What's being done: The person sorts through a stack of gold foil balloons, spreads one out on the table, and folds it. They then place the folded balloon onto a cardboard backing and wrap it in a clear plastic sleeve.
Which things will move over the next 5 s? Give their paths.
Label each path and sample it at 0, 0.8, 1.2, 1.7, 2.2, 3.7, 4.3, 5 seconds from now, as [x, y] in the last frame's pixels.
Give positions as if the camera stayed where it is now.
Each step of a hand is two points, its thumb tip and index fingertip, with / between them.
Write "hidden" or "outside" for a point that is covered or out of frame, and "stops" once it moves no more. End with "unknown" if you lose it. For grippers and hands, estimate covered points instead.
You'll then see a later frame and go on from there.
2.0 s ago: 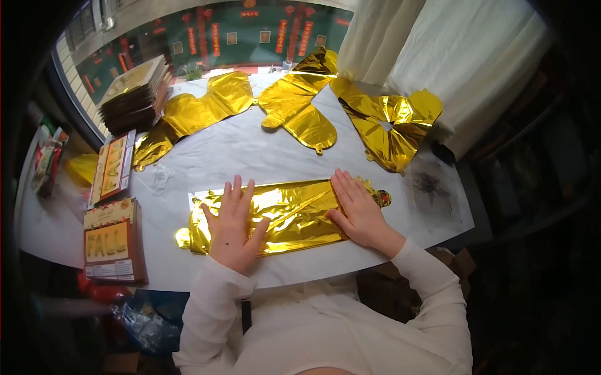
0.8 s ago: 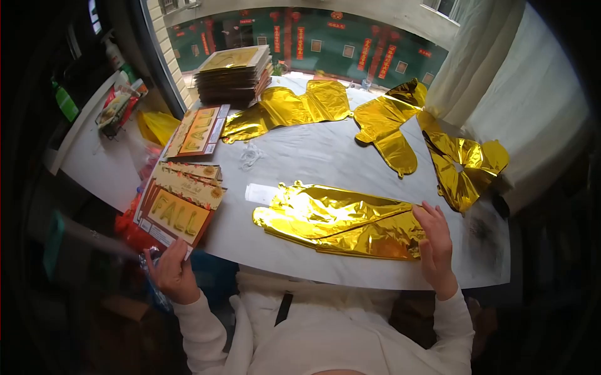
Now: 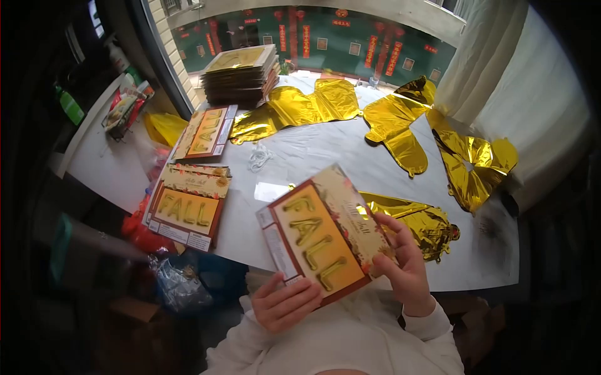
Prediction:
folded gold foil balloon: [399, 220] [334, 217] [344, 219] [348, 218] [371, 216] [416, 214] [364, 216] [361, 216]
FALL printed cardboard backing: [324, 239] [383, 217] [389, 227] [395, 228] [400, 229] [399, 250] [401, 228] [398, 226]
left hand: [307, 300]/[318, 295] [267, 231]/[262, 209] [266, 224]/[258, 202] [265, 216]/[257, 192] [311, 189]/[304, 157] [374, 244]/[366, 195] [348, 237]/[335, 218] [346, 237]/[336, 220]
right hand: [373, 257]/[375, 217] [413, 244]/[422, 216] [411, 253]/[419, 229] [405, 260]/[406, 236] [409, 260]/[410, 237] [408, 260]/[411, 242] [411, 259]/[412, 236] [406, 255]/[406, 234]

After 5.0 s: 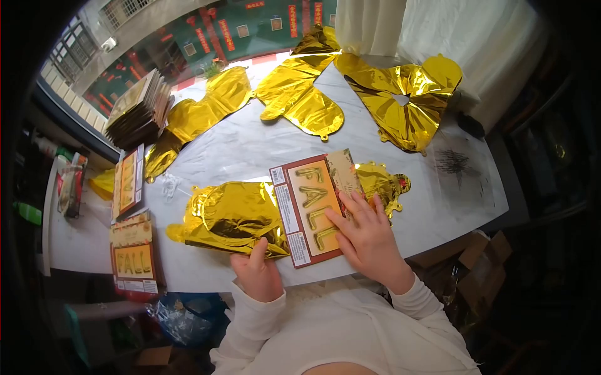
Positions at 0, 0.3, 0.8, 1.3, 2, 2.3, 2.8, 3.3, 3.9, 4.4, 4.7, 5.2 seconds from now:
folded gold foil balloon: [255, 217] [256, 215] [333, 196] [339, 200] [345, 200] [345, 201] [345, 203] [338, 204] [329, 206] [327, 207] [325, 207] [328, 220]
FALL printed cardboard backing: [317, 206] [318, 208] [317, 162] [325, 248] [333, 249] [367, 253] [434, 169] [389, 185] stops
left hand: [262, 239]/[247, 224] [267, 234]/[253, 218] [338, 248]/[329, 194] [302, 218]/[291, 180] [312, 216]/[299, 176] unknown
right hand: [340, 235]/[329, 212] [342, 234]/[331, 212] [343, 239]/[342, 228] [344, 237]/[341, 224] [345, 258]/[347, 229] [400, 280]/[386, 260] [446, 234]/[447, 206] [418, 217]/[404, 196] [343, 232]/[341, 215] [344, 231]/[340, 215] [343, 226]/[340, 218] [320, 200]/[319, 193]

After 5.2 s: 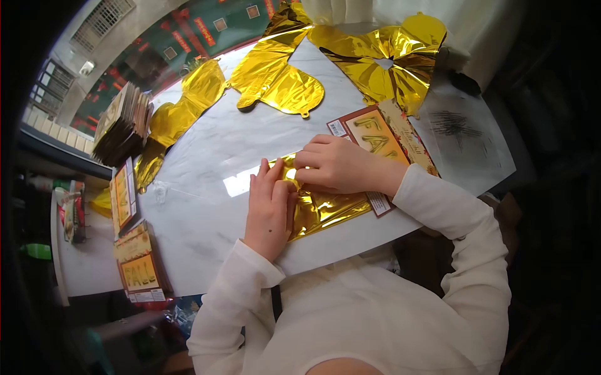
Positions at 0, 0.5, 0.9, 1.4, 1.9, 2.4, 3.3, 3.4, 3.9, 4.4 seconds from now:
folded gold foil balloon: [319, 202] [320, 200] [320, 198] [318, 199] [318, 199] [317, 201] [311, 201] [310, 202] [305, 200] [311, 201]
left hand: [292, 193]/[290, 185] [297, 197]/[287, 163] [298, 200]/[284, 159] [300, 199]/[285, 162] [295, 197]/[286, 163] [296, 197]/[288, 170] [282, 213]/[288, 201] [277, 216]/[285, 202] [269, 229]/[285, 219] [291, 219]/[297, 203]
right hand: [307, 182]/[305, 174] [305, 179]/[298, 169] [305, 183]/[294, 176] [307, 188]/[302, 180] [307, 188]/[308, 183] [308, 186]/[307, 180] [310, 192]/[306, 191] [311, 191]/[306, 191] [310, 193]/[305, 193] [311, 191]/[311, 190]

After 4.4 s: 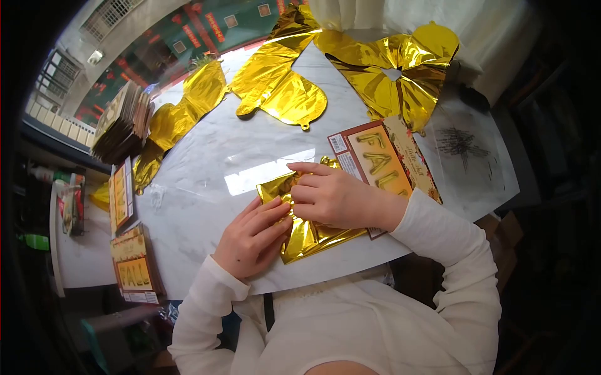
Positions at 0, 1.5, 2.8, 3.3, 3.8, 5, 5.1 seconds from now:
folded gold foil balloon: [305, 220] [320, 208] [365, 180] [368, 179] [362, 188] [363, 191] [352, 195]
FALL printed cardboard backing: [383, 169] [397, 205] [288, 203] [296, 208] [306, 210] stops
left hand: [284, 236]/[291, 221] [290, 227]/[307, 200] [247, 204]/[252, 164] [313, 235]/[328, 197] [312, 234]/[327, 198] unknown
right hand: [306, 209]/[306, 208] [413, 260]/[407, 245] [317, 246]/[326, 212] [322, 241]/[329, 212] [353, 177]/[357, 150] [348, 179]/[361, 176] [322, 181]/[336, 181]

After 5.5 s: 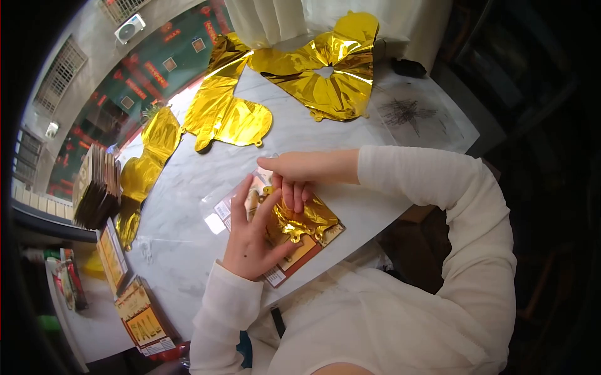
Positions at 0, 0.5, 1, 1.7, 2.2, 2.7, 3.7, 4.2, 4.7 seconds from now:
folded gold foil balloon: [302, 216] [292, 211] [285, 213] [283, 218] [276, 224] [287, 214] [319, 181] [324, 179] [303, 186]
FALL printed cardboard backing: [279, 227] [274, 222] [272, 219] [255, 266] [214, 274] [222, 273] [277, 234] stops
left hand: [294, 242]/[271, 190] [296, 244]/[280, 213] [317, 268]/[282, 227] [269, 317]/[273, 303] [282, 299]/[271, 274] [247, 319]/[222, 293] [292, 249]/[278, 209] [301, 246]/[289, 203] [297, 247]/[289, 203]
right hand: [260, 161]/[279, 195] [294, 194]/[279, 174] [295, 217]/[269, 183] [293, 218]/[268, 184] [293, 218]/[268, 184] [319, 144]/[290, 133] [342, 168]/[330, 155] [333, 205]/[335, 188] [317, 211]/[327, 207]

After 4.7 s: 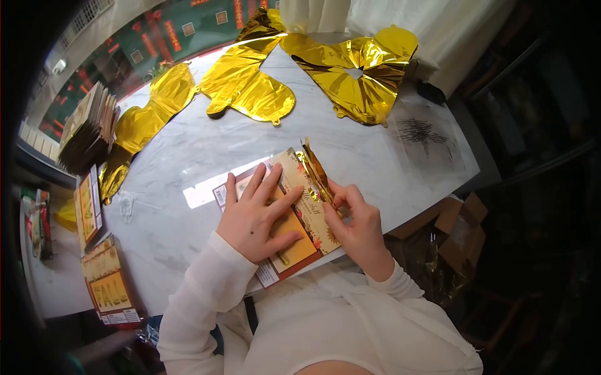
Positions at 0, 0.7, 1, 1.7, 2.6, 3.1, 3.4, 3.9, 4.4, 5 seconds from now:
folded gold foil balloon: [316, 176] [331, 172] [336, 174] [326, 175] [299, 201] [290, 204] [290, 204] [275, 205] [277, 208] [278, 201]
FALL printed cardboard backing: [278, 216] [279, 217] [278, 217] [278, 217] [280, 220] [279, 221] [278, 223] [277, 234] [214, 285] [186, 227]
left hand: [295, 237]/[298, 189] [294, 236]/[297, 190] [293, 236]/[296, 191] [295, 236]/[297, 190] [293, 238]/[283, 185] [293, 240]/[284, 186] [303, 250]/[280, 181] [295, 279]/[301, 268] [218, 335]/[221, 330] [308, 258]/[289, 218]
right hand: [326, 204]/[337, 202] [333, 199]/[335, 188] [340, 193]/[339, 173] [322, 207]/[323, 182] [326, 201]/[305, 175] [291, 208]/[280, 160] [291, 226]/[274, 167] [290, 227]/[274, 167] [290, 228]/[275, 166] [292, 213]/[278, 162]

